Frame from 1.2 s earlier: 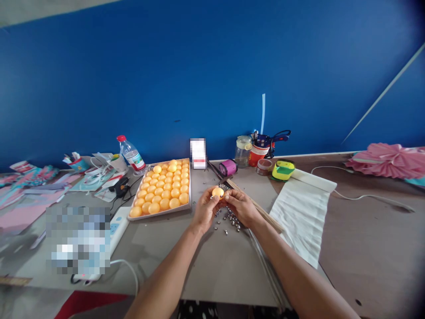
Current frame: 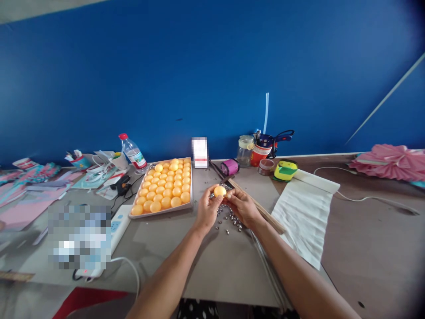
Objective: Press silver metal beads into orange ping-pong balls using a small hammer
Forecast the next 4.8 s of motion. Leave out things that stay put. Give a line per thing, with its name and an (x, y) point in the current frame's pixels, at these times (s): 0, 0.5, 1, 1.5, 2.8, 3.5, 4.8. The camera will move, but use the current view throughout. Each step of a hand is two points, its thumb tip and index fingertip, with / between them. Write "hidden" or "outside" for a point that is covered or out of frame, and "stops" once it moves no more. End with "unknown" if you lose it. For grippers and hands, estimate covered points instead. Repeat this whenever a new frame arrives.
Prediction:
left hand: (222, 196)/(219, 187) (222, 197)/(218, 187) (221, 194)/(220, 188) (214, 192)/(214, 185) (218, 194)/(219, 187) (222, 197)/(221, 188) (225, 198)/(222, 187)
right hand: (227, 195)/(229, 197) (227, 195)/(228, 198) (229, 191)/(230, 195) (228, 204)/(226, 199) (229, 195)/(229, 194) stops

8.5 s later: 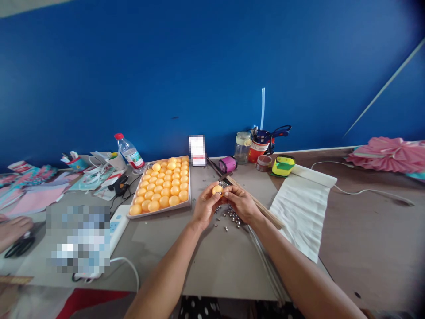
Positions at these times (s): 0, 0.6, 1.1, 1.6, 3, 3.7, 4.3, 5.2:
right hand: (224, 193)/(226, 194) (223, 194)/(225, 194) (222, 193)/(228, 195) (223, 194)/(229, 195) (220, 199)/(216, 191) (218, 198)/(215, 191) (219, 198)/(214, 191) (229, 198)/(227, 189)

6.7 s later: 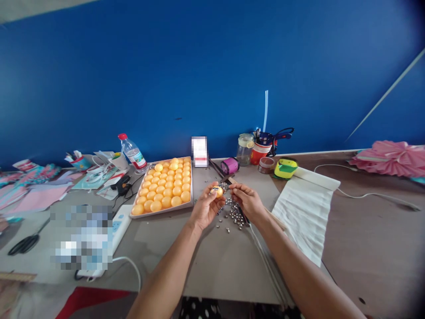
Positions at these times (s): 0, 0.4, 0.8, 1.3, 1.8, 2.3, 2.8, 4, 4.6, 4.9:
left hand: (218, 192)/(217, 184) (217, 191)/(218, 185) (217, 193)/(218, 185) (220, 192)/(219, 183) (227, 199)/(222, 186) (225, 199)/(222, 188) (224, 199)/(224, 190) (223, 194)/(216, 187) (210, 188)/(219, 185) (218, 191)/(220, 186)
right hand: (233, 189)/(230, 187) (231, 191)/(232, 191) (230, 193)/(230, 193) (230, 193)/(230, 194) (228, 194)/(228, 195) (226, 196)/(227, 196) (225, 196)/(227, 197) (229, 193)/(231, 194) (232, 197)/(226, 194) (232, 192)/(227, 188)

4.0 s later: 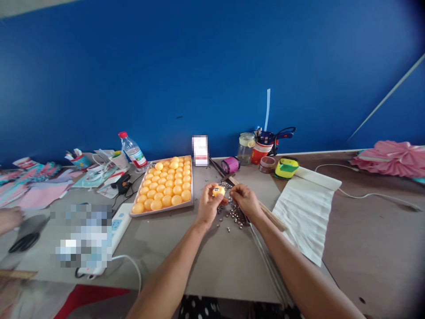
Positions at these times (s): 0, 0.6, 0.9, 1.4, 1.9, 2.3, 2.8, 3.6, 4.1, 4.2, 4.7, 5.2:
orange ping-pong ball: (218, 191) (213, 191) (221, 192) (219, 194) (222, 197) (223, 197) (220, 191) (227, 192) (226, 192) (227, 191) (207, 184) (209, 187)
left hand: (224, 193)/(217, 186) (211, 187)/(219, 185) (219, 190)/(220, 185) (224, 197)/(220, 188) (223, 200)/(225, 192) (222, 200)/(226, 191) (225, 195)/(220, 185) (228, 198)/(226, 186) (223, 192)/(227, 190) (224, 193)/(226, 188) (210, 185)/(207, 179) (209, 185)/(211, 182)
right hand: (230, 192)/(232, 193) (232, 196)/(227, 193) (233, 192)/(228, 188) (227, 197)/(223, 193) (222, 201)/(228, 198) (221, 200)/(229, 200) (228, 192)/(224, 190) (226, 193)/(225, 191) (227, 192)/(224, 192) (228, 190)/(225, 192) (238, 185)/(234, 186) (231, 197)/(228, 198)

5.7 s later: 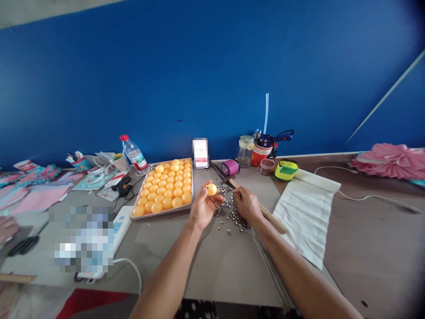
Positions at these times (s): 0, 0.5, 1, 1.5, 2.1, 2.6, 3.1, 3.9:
orange ping-pong ball: (211, 190) (214, 191) (216, 193) (217, 195) (219, 196) (220, 196) (217, 194) (215, 194)
left hand: (208, 188)/(212, 181) (211, 190)/(212, 182) (215, 193)/(216, 188) (218, 196)/(219, 189) (222, 197)/(221, 190) (224, 200)/(222, 190) (218, 194)/(218, 187) (215, 194)/(215, 187)
right hand: (237, 194)/(232, 194) (235, 192)/(234, 193) (234, 190)/(235, 194) (227, 198)/(228, 199) (225, 197)/(227, 200) (226, 197)/(229, 201) (233, 193)/(232, 193) (239, 197)/(236, 199)

